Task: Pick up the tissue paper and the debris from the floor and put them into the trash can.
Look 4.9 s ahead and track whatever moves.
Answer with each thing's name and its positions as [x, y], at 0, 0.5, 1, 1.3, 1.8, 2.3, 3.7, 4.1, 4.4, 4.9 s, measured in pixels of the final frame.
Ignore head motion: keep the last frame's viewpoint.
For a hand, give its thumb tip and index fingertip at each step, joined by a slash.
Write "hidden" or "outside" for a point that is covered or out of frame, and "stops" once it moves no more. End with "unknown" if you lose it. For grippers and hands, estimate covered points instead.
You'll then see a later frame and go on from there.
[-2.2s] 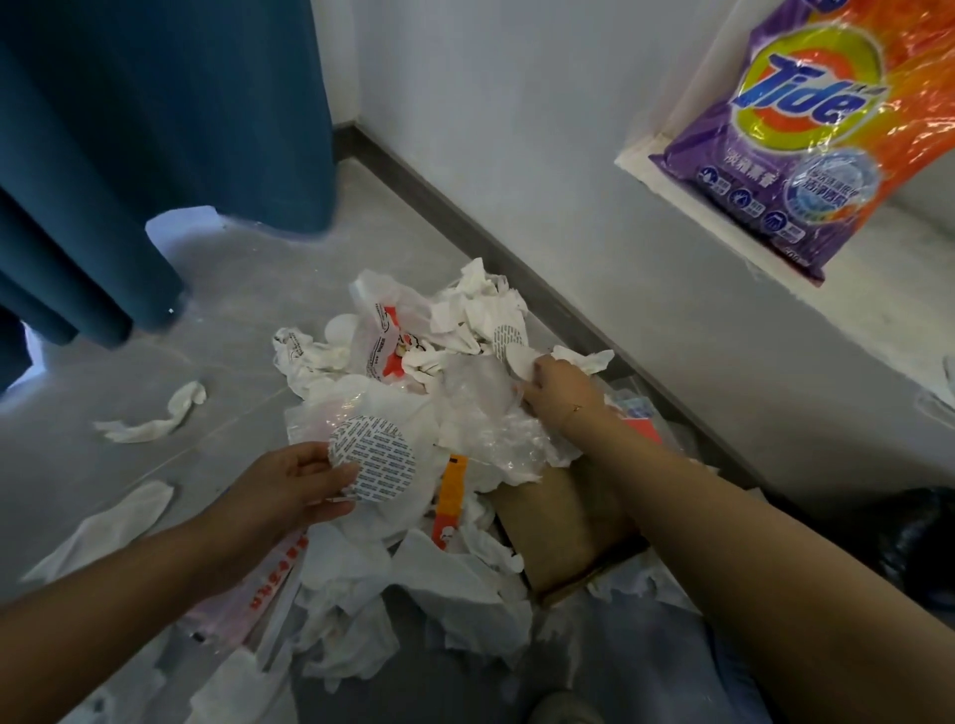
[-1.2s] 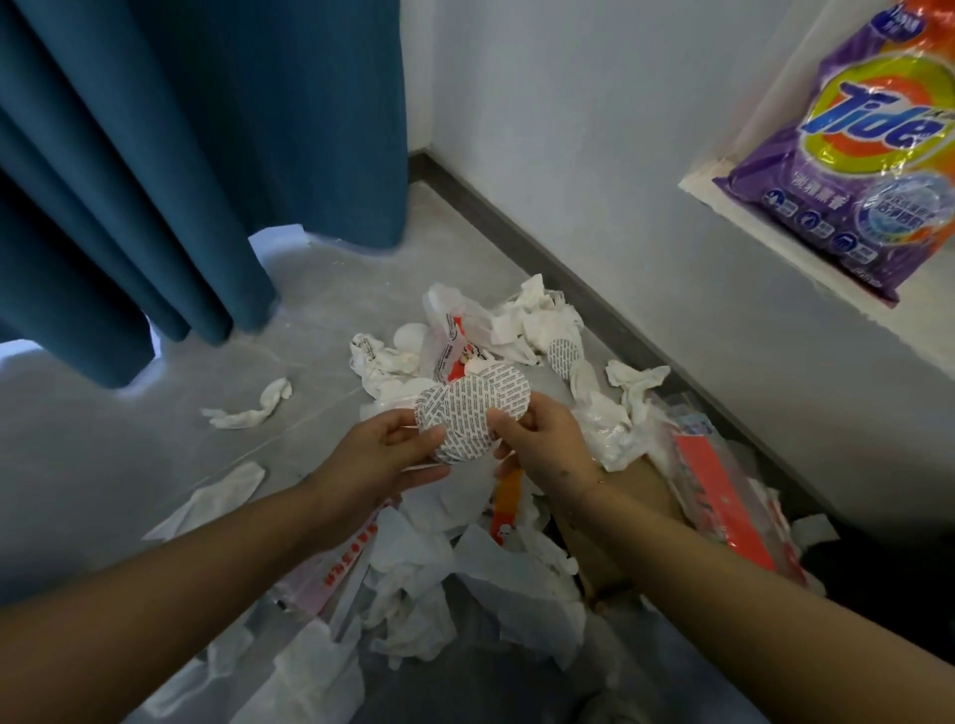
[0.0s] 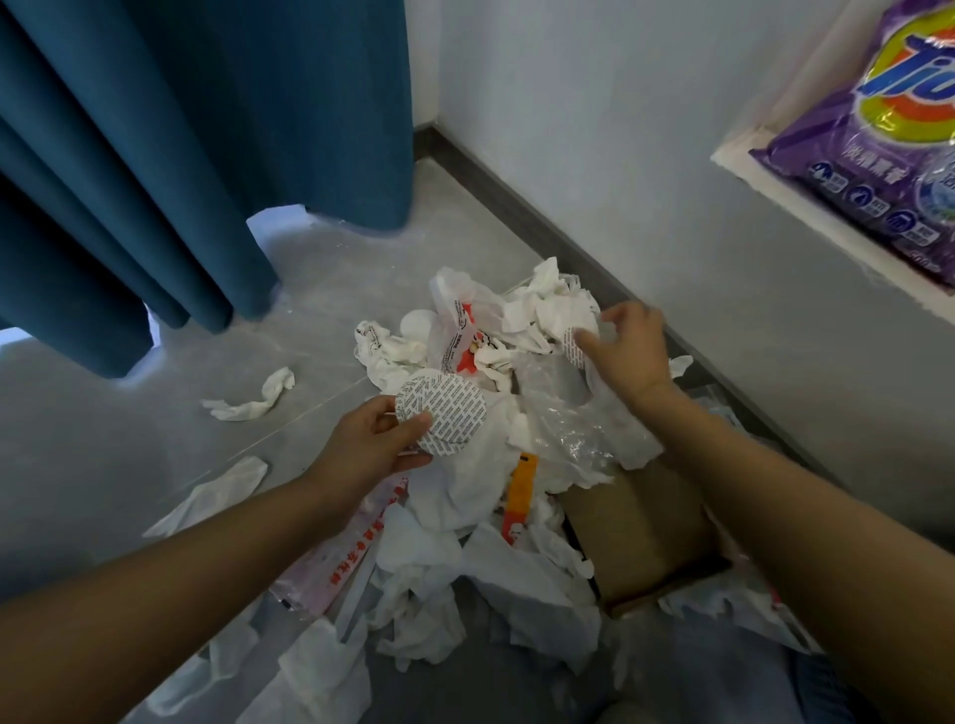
round printed paper seal: [442, 412] [424, 417] [419, 447] [429, 503] [599, 479] [663, 501] hidden hidden hidden hidden
round printed paper seal: [577, 345] [604, 352] [581, 357] [478, 475] hidden hidden hidden hidden hidden hidden
white tissue sheet: [316, 676] [316, 676] [316, 676] [316, 676] [316, 676] [316, 676] [316, 676] [316, 676] [316, 676] [340, 682]
left hand: [430, 411]/[432, 398] [409, 423]/[415, 410] [405, 448]/[411, 435] [421, 505]/[428, 480] [586, 468]/[587, 451] [641, 484]/[660, 482] unknown
right hand: [573, 329]/[602, 315] [614, 368]/[618, 370] [598, 347]/[599, 335] [501, 458]/[500, 431] [628, 473]/[657, 449] outside outside outside [179, 649]/[160, 671] [409, 636]/[390, 604]

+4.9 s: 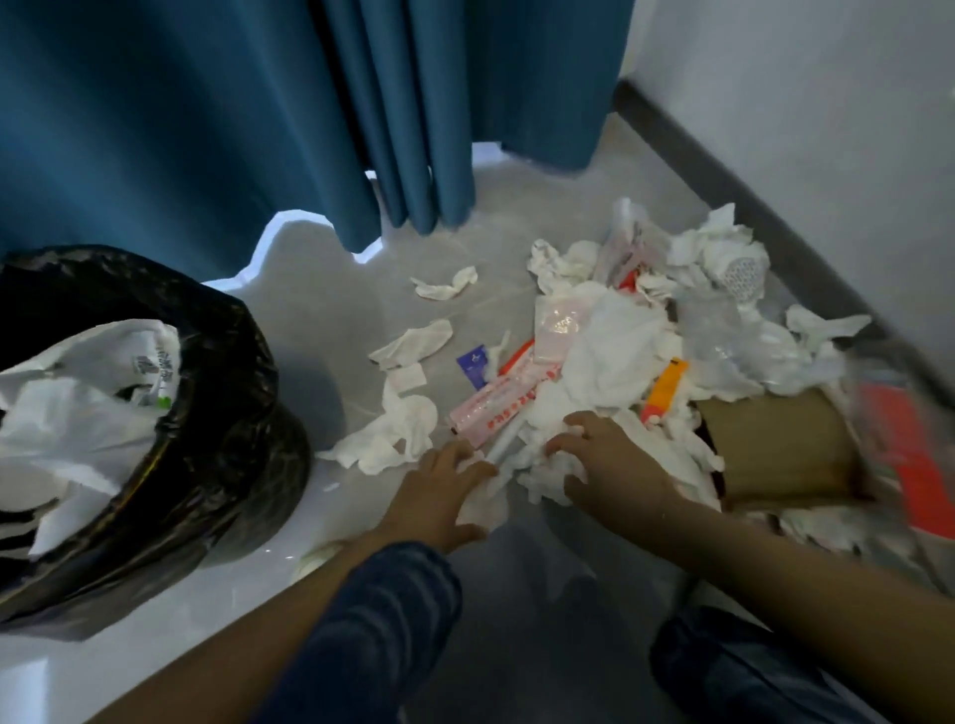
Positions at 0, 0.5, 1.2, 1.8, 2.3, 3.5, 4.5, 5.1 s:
white tissue sheet: [482, 500] [490, 444] [415, 421] [408, 473] [416, 477] [467, 477] [411, 465] [390, 464]
crumpled white tissue: [549, 455] [549, 455] [549, 455] [549, 455] [549, 455] [537, 454] [538, 473] [547, 496]
plain white round seal: [416, 415] [416, 415] [416, 415] [416, 415] [416, 415] [416, 415] hidden [409, 487]
thin white paper strip: [504, 439] [504, 439] [504, 439] [504, 439] [504, 439] [504, 439] [504, 439] [473, 521]
left hand: [492, 527]/[499, 464] [508, 446]/[499, 452] [442, 469]/[442, 423] [405, 420]/[399, 440] [403, 474]/[419, 440] [493, 467]/[494, 473] [440, 484]/[418, 442] [430, 507]/[412, 452]
right hand: [554, 463]/[539, 442] [598, 468]/[579, 456] [573, 478]/[555, 466] [552, 485]/[538, 472] [560, 501]/[543, 488] [560, 486]/[564, 487] [554, 472]/[550, 456] [558, 470]/[560, 486]

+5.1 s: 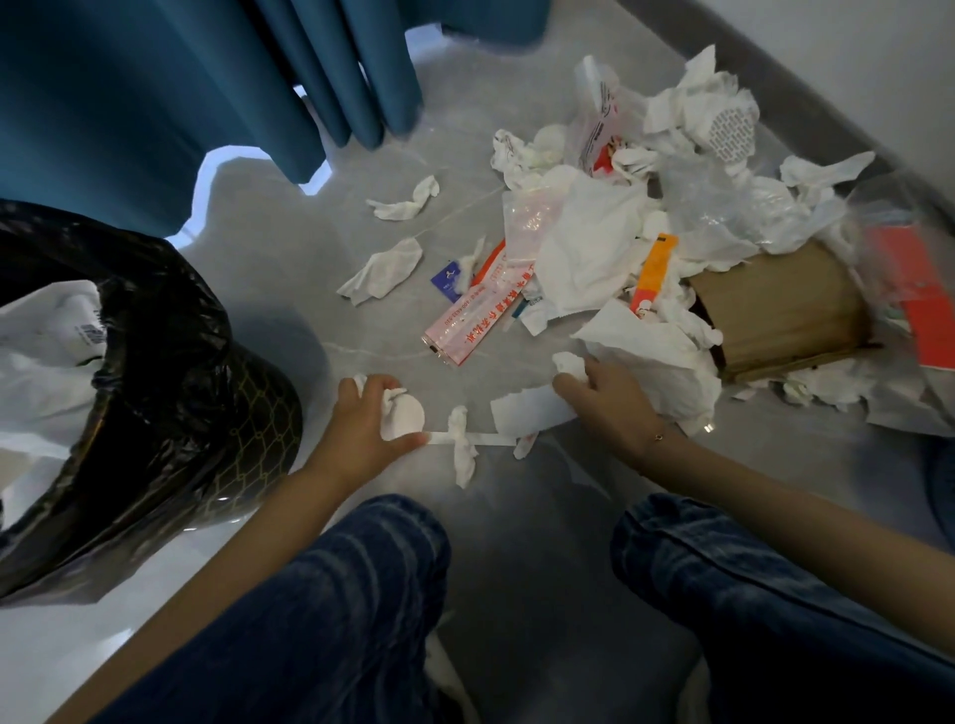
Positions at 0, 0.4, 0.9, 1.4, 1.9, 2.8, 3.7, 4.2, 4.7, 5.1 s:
white tissue sheet: [380, 397] [380, 396] [403, 420] [462, 439] [441, 403] outside outside outside hidden hidden
crumpled white tissue: [543, 400] [530, 386] [523, 421] [538, 404] [547, 346] [79, 303] [36, 332] stops
thin white paper strip: [475, 439] [471, 444] [469, 444] [492, 426] [440, 369] outside hidden hidden hidden hidden
red and pink plastic wrapper: [479, 311] [479, 311] [479, 311] [479, 311] [479, 311] [479, 311] [479, 311] [494, 295] [493, 278] [462, 270]
left hand: [428, 432]/[401, 382] [426, 431]/[402, 388] [438, 451]/[418, 392] [480, 447]/[468, 427] [453, 402]/[447, 411] outside [303, 268]/[310, 225] [465, 342]/[459, 320] [487, 338]/[439, 321] [450, 330]/[442, 331]
right hand: [550, 373]/[555, 389] [543, 443]/[558, 440] [532, 430]/[529, 399] [543, 420]/[546, 399] [512, 355]/[518, 363] outside [320, 204]/[334, 220] [533, 260]/[538, 274] [545, 292]/[546, 308] [506, 266]/[508, 291]

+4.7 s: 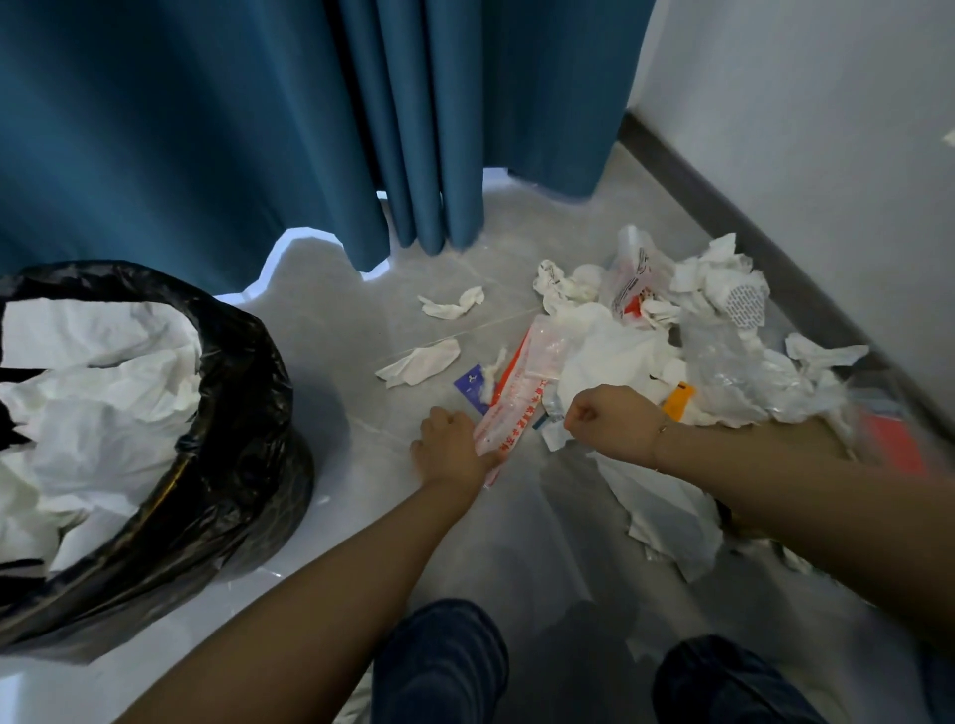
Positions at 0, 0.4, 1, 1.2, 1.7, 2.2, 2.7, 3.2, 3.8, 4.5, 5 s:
red and pink plastic wrapper: [521, 388] [501, 384] [497, 472] [502, 481] [503, 476] [548, 460] [574, 476] [582, 477] [583, 479] [581, 442] [591, 446]
long folded white tissue: [419, 363] [419, 363] [419, 363] [419, 363] [419, 363] [439, 354] [430, 392] [496, 367] [478, 367] hidden hidden
small blue sachet: [475, 387] [475, 387] [475, 387] [475, 387] [475, 387] [475, 387] [475, 387] [475, 387] [491, 399] [467, 330] [470, 331]
small twisted white tissue: [452, 306] [452, 306] [452, 306] [452, 306] [452, 306] [452, 306] [452, 306] [452, 306] [452, 306] [453, 308] [472, 319]
left hand: [507, 444]/[464, 418] [483, 438]/[473, 436] [456, 445]/[493, 458] [494, 453]/[505, 461] [501, 470]/[494, 451] [444, 358]/[428, 310] [438, 393]/[427, 391] [513, 370]/[489, 368] [482, 376]/[480, 363] [471, 326]/[456, 317] [473, 335]/[466, 330]
right hand: [572, 417]/[569, 430] [544, 391]/[539, 410] [521, 443]/[507, 421] [536, 504]/[505, 453] [518, 448]/[519, 450] [568, 435]/[567, 438] [589, 455]/[588, 449] [594, 454]/[593, 453] [601, 457]/[598, 459] [595, 418]/[596, 421] [609, 423]/[607, 424]

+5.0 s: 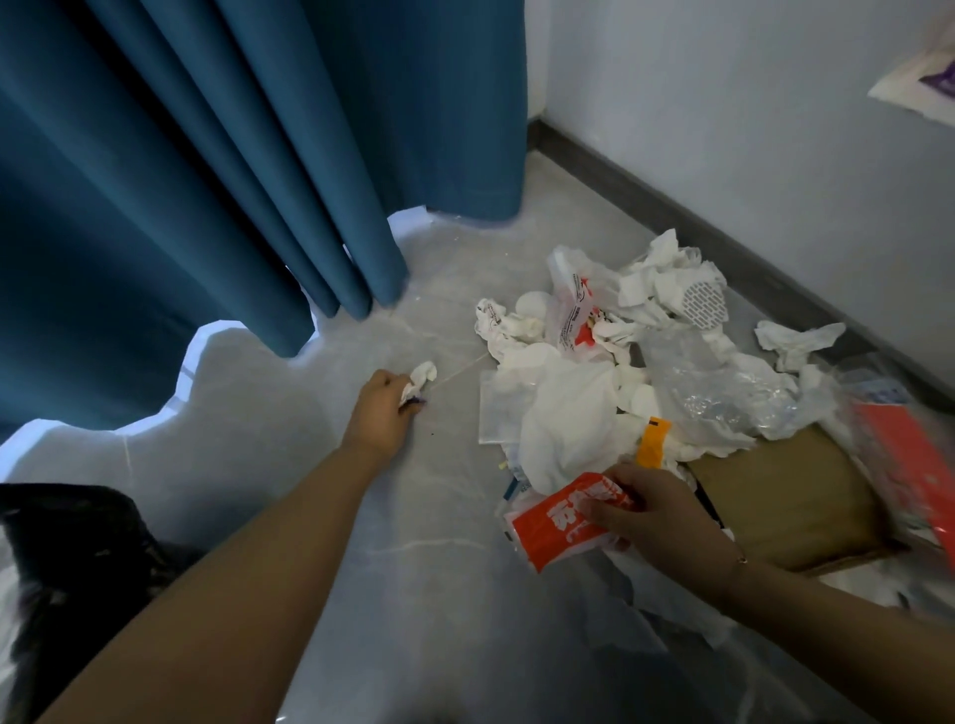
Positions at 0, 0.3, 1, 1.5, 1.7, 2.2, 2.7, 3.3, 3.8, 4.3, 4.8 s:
red and pink plastic wrapper: [567, 518] [586, 510] outside [518, 626] [517, 637] [495, 613] [505, 623] [480, 647] [456, 624] [467, 668] [500, 666]
small blue sachet: [413, 402] [434, 428] outside outside outside [428, 695] [429, 722] outside outside outside outside
small twisted white tissue: [419, 379] [427, 402] hidden hidden hidden hidden hidden hidden hidden hidden hidden
large white tissue: [681, 721] [681, 721] [681, 721] [681, 721] [680, 697] outside outside outside outside outside outside
white tissue piece: hidden hidden hidden hidden hidden hidden [672, 609] [672, 609] [672, 609] [618, 606] [571, 717]
left hand: [419, 403]/[411, 398] [448, 430]/[429, 399] [581, 713]/[569, 684] [514, 640]/[508, 606] [511, 656]/[504, 615] [491, 632]/[481, 598] [491, 629]/[497, 603] [519, 674]/[506, 640] [502, 657]/[490, 615] [513, 691]/[494, 661] [549, 687]/[546, 638]
right hand: [580, 493]/[579, 492] [599, 485]/[598, 484] [577, 685]/[597, 674] [711, 595]/[701, 539] [659, 595]/[675, 504] [659, 565]/[654, 541] [560, 635]/[541, 616] [565, 706]/[556, 694] [662, 596]/[676, 516] [666, 635]/[652, 618] [604, 695]/[585, 675]

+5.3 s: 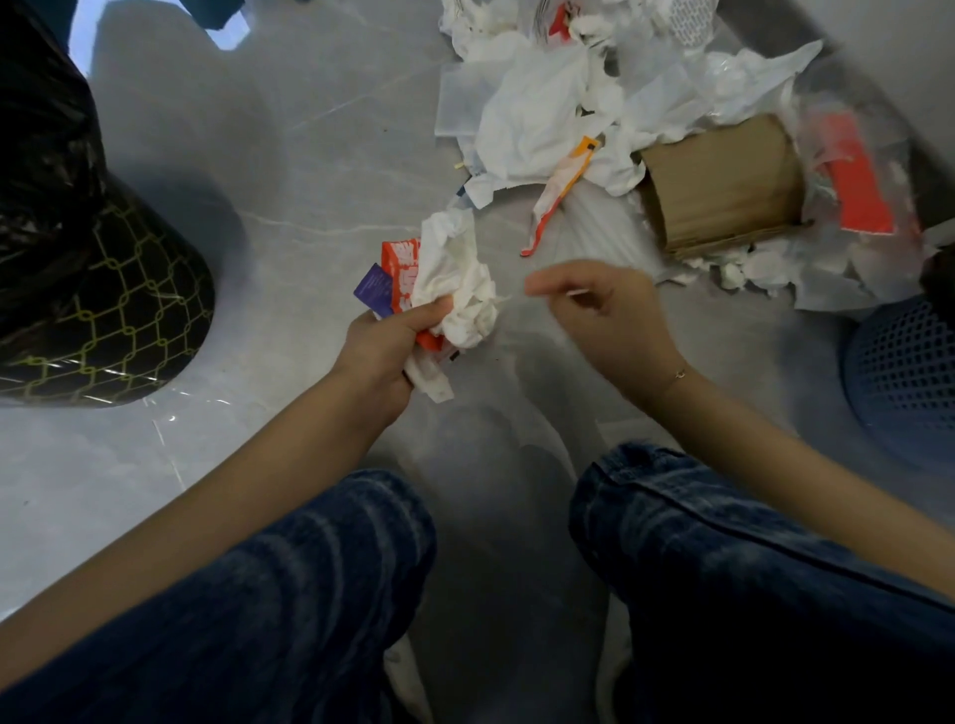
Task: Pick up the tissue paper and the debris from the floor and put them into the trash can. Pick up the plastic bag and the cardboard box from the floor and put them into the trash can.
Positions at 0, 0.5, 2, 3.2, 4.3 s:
red and pink plastic wrapper: [404, 284] [409, 277] outside hidden outside
large white tissue: [452, 276] [463, 270] outside hidden outside
clear plastic bag: [604, 231] [597, 244] [338, 167] hidden hidden
left hand: [453, 304]/[437, 288] [456, 295]/[442, 278] outside unknown
right hand: [557, 293]/[528, 280] [609, 273]/[623, 246] [441, 261]/[438, 251] unknown

